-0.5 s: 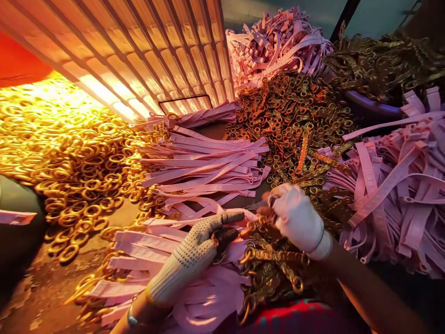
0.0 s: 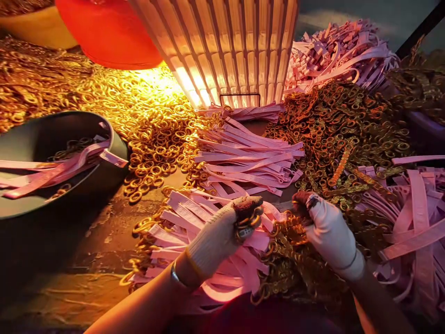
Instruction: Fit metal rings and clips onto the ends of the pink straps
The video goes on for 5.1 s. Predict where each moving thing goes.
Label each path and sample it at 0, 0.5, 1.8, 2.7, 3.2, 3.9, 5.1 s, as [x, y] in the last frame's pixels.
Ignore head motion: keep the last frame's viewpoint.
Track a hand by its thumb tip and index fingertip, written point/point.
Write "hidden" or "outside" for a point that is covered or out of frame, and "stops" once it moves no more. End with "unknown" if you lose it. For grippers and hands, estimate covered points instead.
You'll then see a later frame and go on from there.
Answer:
small dark pliers: [297, 206] [273, 242] [285, 227] [301, 227] [304, 230] [264, 244] [274, 236]
handful of brass rings: [248, 225] [252, 247] hidden hidden hidden hidden [247, 278]
pink strap: hidden hidden hidden [236, 177] [237, 179] [244, 199] [250, 201]
left hand: [257, 206]/[262, 206] [275, 212]/[277, 217] [279, 223]/[277, 226] [289, 192]/[290, 192] [291, 195]/[289, 199] [258, 251]/[254, 256] [268, 241]/[265, 251]
right hand: [307, 213]/[292, 199] [269, 239]/[259, 239] [291, 230]/[280, 218] [305, 232]/[297, 228] [315, 250]/[300, 228] [274, 241]/[272, 253] [277, 242]/[269, 235]

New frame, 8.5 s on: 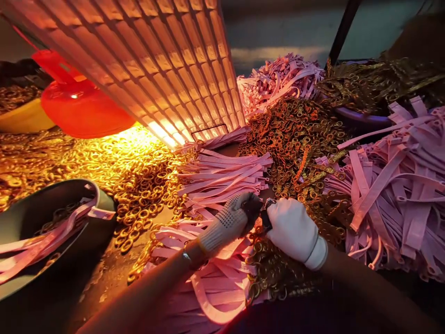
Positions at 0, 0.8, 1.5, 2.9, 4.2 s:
small dark pliers: [266, 217] [271, 207] [273, 205] [250, 236] hidden
pink strap: hidden hidden hidden [210, 211] [200, 222]
left hand: [260, 204]/[257, 213] [267, 196]/[260, 204] unknown
right hand: [271, 221]/[272, 219] [274, 212]/[273, 210] [279, 215]/[264, 201] [262, 234]/[257, 231] [311, 176]/[309, 176]

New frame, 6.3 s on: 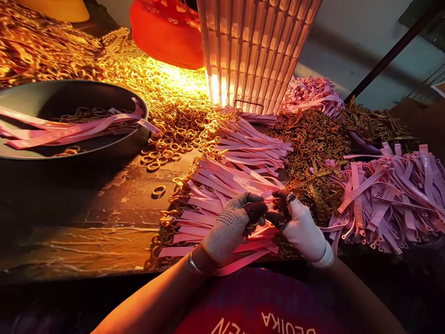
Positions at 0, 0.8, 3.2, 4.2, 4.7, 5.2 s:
small dark pliers: [277, 215] [272, 202] [263, 246] [282, 193] [279, 203] [280, 198]
handful of brass rings: [252, 225] [243, 212] hidden [264, 207] [265, 201] [266, 196]
left hand: [266, 204]/[262, 208] [255, 192]/[251, 194] unknown
right hand: [268, 213]/[268, 196] [269, 199]/[264, 184] [267, 247]/[258, 250] [286, 191]/[277, 184] [289, 206]/[285, 204] [282, 203]/[282, 200]

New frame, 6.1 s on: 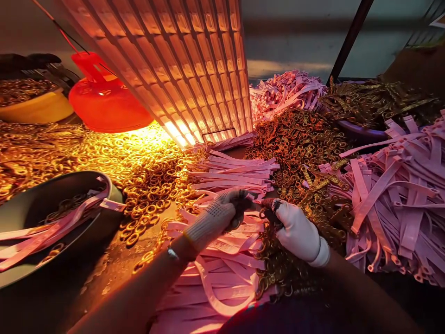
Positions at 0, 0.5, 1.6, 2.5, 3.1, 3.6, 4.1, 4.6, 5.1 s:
small dark pliers: [270, 214] [252, 235] hidden [267, 228] [264, 239] [289, 221] [292, 220] [285, 216] [282, 220]
pink strap: [219, 195] [226, 208] [235, 212] hidden hidden hidden hidden hidden hidden
left hand: [252, 201]/[254, 200] [250, 242]/[247, 247] unknown
right hand: [280, 225]/[260, 210] [260, 226]/[262, 235] unknown

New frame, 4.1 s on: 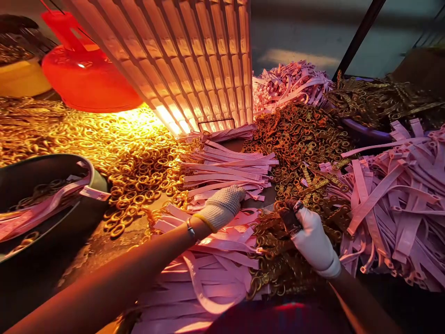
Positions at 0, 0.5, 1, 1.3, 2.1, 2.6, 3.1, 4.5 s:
small dark pliers: [289, 219] [282, 215] [279, 218] [279, 234] [254, 222] [257, 225] [256, 227] [291, 227]
pink strap: hidden [219, 201] [218, 201] [217, 201] [214, 204] [220, 207] [221, 207] [224, 214]
left hand: [244, 199]/[245, 201] [252, 201]/[260, 192] unknown
right hand: [287, 220]/[278, 214] [277, 218]/[270, 212] [280, 223]/[270, 212] [286, 243]/[275, 236] [262, 225]/[259, 225] [267, 226]/[260, 224] [270, 232]/[263, 230] [292, 232]/[276, 219]

